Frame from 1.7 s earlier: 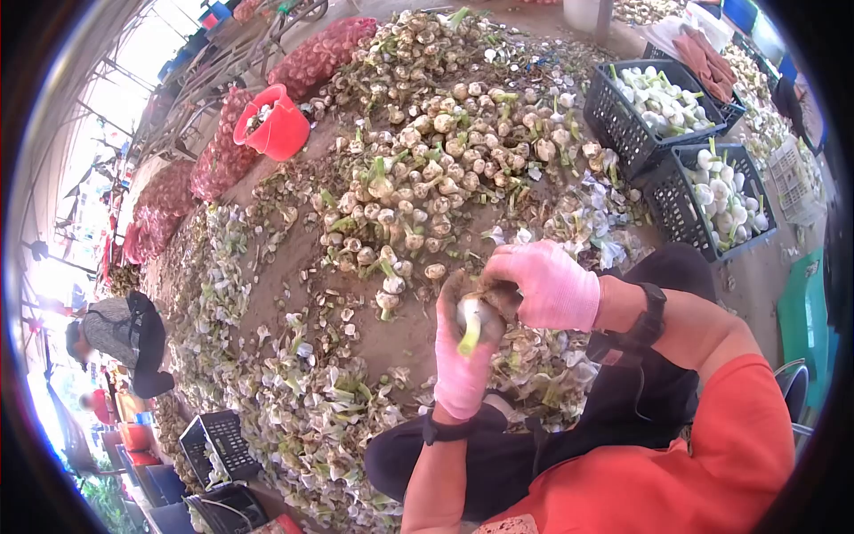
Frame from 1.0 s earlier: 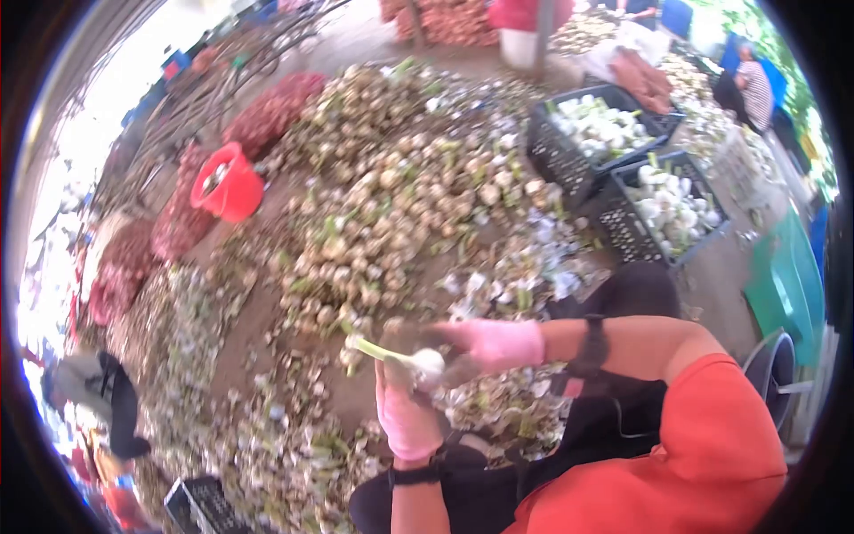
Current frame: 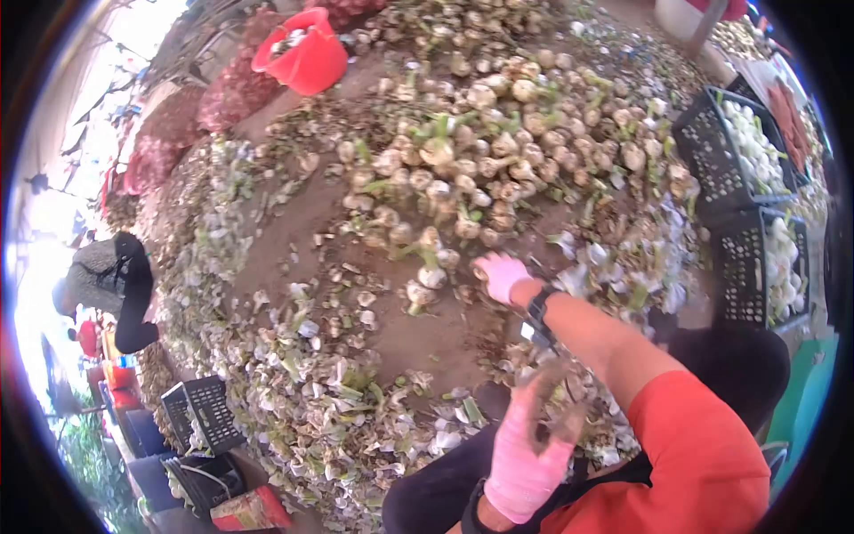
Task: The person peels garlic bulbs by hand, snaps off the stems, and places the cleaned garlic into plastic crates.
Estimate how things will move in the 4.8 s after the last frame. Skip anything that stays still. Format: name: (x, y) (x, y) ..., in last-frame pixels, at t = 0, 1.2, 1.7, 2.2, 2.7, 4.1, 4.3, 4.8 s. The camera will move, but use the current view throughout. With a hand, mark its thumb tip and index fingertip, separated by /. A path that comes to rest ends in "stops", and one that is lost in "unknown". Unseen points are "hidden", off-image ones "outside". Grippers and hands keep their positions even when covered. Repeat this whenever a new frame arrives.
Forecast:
left hand: (578, 411)/(551, 367) (622, 372)/(573, 336) (656, 393)/(605, 313) (562, 382)/(625, 353) (650, 444)/(623, 356) (613, 401)/(611, 356) (614, 398)/(621, 357) (647, 442)/(638, 380)
right hand: (489, 282)/(477, 265) (616, 378)/(602, 347) (660, 350)/(646, 343) (672, 383)/(643, 370) (653, 293)/(645, 274) (674, 391)/(657, 370) (670, 389)/(663, 372) (658, 335)/(646, 318)

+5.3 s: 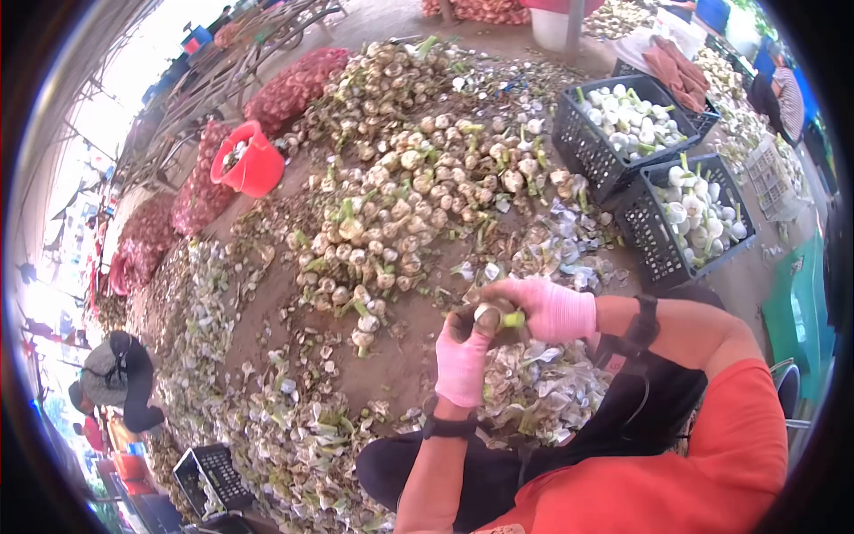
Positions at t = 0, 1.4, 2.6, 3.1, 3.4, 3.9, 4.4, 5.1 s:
garlic bulb with short green stem: hidden (544, 218) (545, 233) (552, 239) (544, 246) (537, 242) (551, 259) (542, 252)
left hand: (488, 312)/(483, 306) (544, 228)/(526, 224) (540, 229)/(534, 228) (562, 243)/(538, 233) (529, 238)/(539, 241) (543, 244)/(528, 239) (547, 260)/(542, 256) (542, 250)/(536, 250)
right hand: (505, 343)/(480, 296) (551, 224)/(552, 207) (560, 227)/(552, 221) (556, 222)/(546, 220) (554, 235)/(549, 226) (552, 232)/(546, 231) (557, 250)/(545, 241) (569, 253)/(554, 244)

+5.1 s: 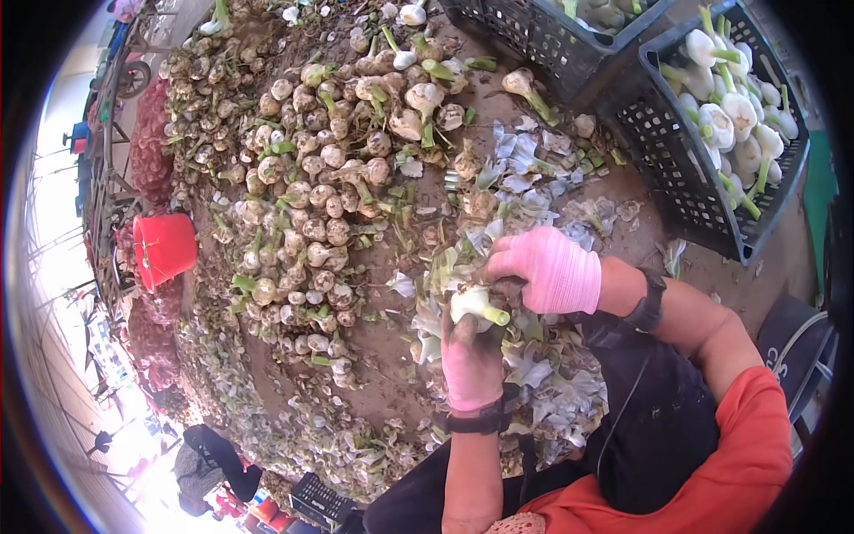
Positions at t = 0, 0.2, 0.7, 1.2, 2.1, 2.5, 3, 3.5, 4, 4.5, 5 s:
garlic bulb with short green stem: (471, 306) (482, 316) (509, 340) (507, 316) (630, 166) hidden hidden hidden hidden hidden hidden
garlic bulb with long thick stem: (518, 84) (518, 84) (518, 84) (518, 84) (518, 84) (520, 81) (449, 254) (453, 283) (465, 287) (468, 298) (455, 295)
left hand: (467, 316)/(465, 287) (469, 325)/(471, 295) (471, 354)/(499, 315) (524, 331)/(500, 302) (508, 264)/(453, 222) (499, 286)/(477, 260) (471, 282)/(428, 243) (486, 294)/(432, 270) (471, 302)/(453, 268) (435, 295)/(469, 277) (447, 302)/(447, 277)
right hand: (523, 287)/(492, 278) (518, 286)/(494, 271) (510, 280)/(499, 267) (523, 294)/(495, 290) (619, 187)/(571, 148) (541, 120)/(543, 95) (486, 245)/(474, 223) (453, 268)/(455, 251) (477, 263)/(475, 252) (486, 277)/(479, 254) (487, 270)/(477, 257)

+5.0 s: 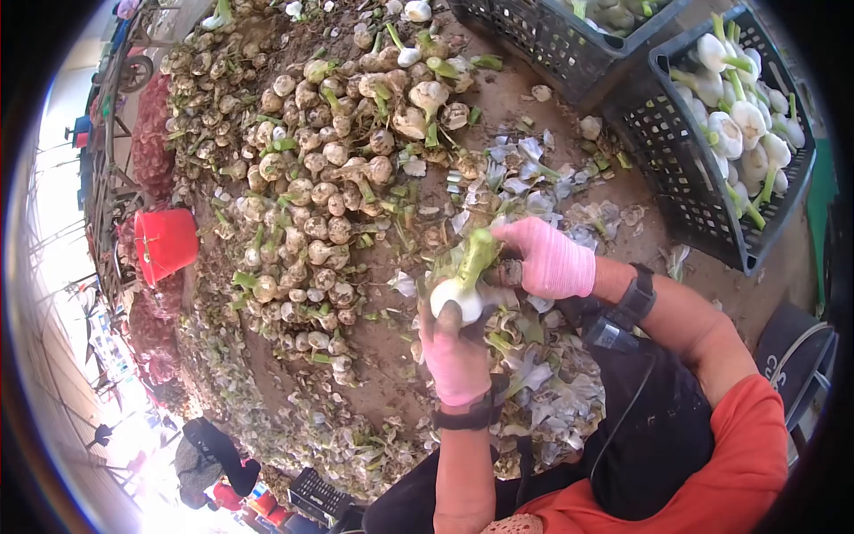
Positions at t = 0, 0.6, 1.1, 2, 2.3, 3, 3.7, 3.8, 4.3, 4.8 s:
garlic bulb with long thick stem: (456, 300) (492, 326) (482, 322) (481, 246) hidden hidden hidden hidden hidden hidden
small garlic bulb with stem: hidden hidden hidden hidden hidden (447, 279) (459, 292) (459, 296) (447, 294) (463, 306)
left hand: (448, 307)/(449, 281) (476, 342)/(472, 305) (459, 322)/(473, 298) (462, 290)/(432, 262) (454, 303)/(445, 287) (477, 292)/(430, 270) (484, 305)/(446, 277) (474, 311)/(453, 281) (446, 305)/(444, 276) (466, 315)/(452, 283)
right hand: (489, 275)/(480, 261) (512, 251)/(487, 237) (516, 307)/(491, 298) (498, 275)/(471, 229) (478, 122)/(464, 111) (449, 257)/(455, 253) (472, 269)/(474, 257) (472, 269)/(473, 258) (473, 273)/(465, 270) (493, 277)/(458, 264)

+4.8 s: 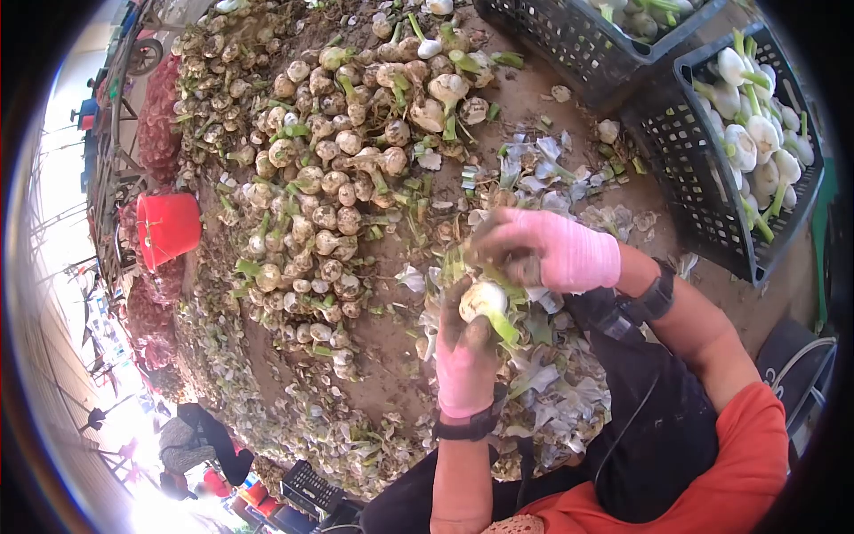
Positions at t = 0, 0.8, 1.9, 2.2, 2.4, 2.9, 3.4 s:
small garlic bulb with stem: (483, 303) (505, 332) hidden hidden hidden hidden hidden
large garlic bulb with leafy stem: (448, 89) (448, 89) (444, 80) (459, 127) (459, 229) (469, 294) (479, 297)
left hand: (485, 312)/(468, 280) (472, 335)/(509, 308) (467, 292)/(457, 277) (465, 293)/(453, 277) (478, 279)/(430, 252) (496, 297)/(442, 271) (515, 313)/(460, 271)
right hand: (513, 275)/(478, 260) (516, 277)/(499, 263) (464, 110)/(433, 88) (467, 141)/(451, 117) (465, 218)/(458, 209) (460, 277)/(457, 253) (494, 268)/(476, 250)

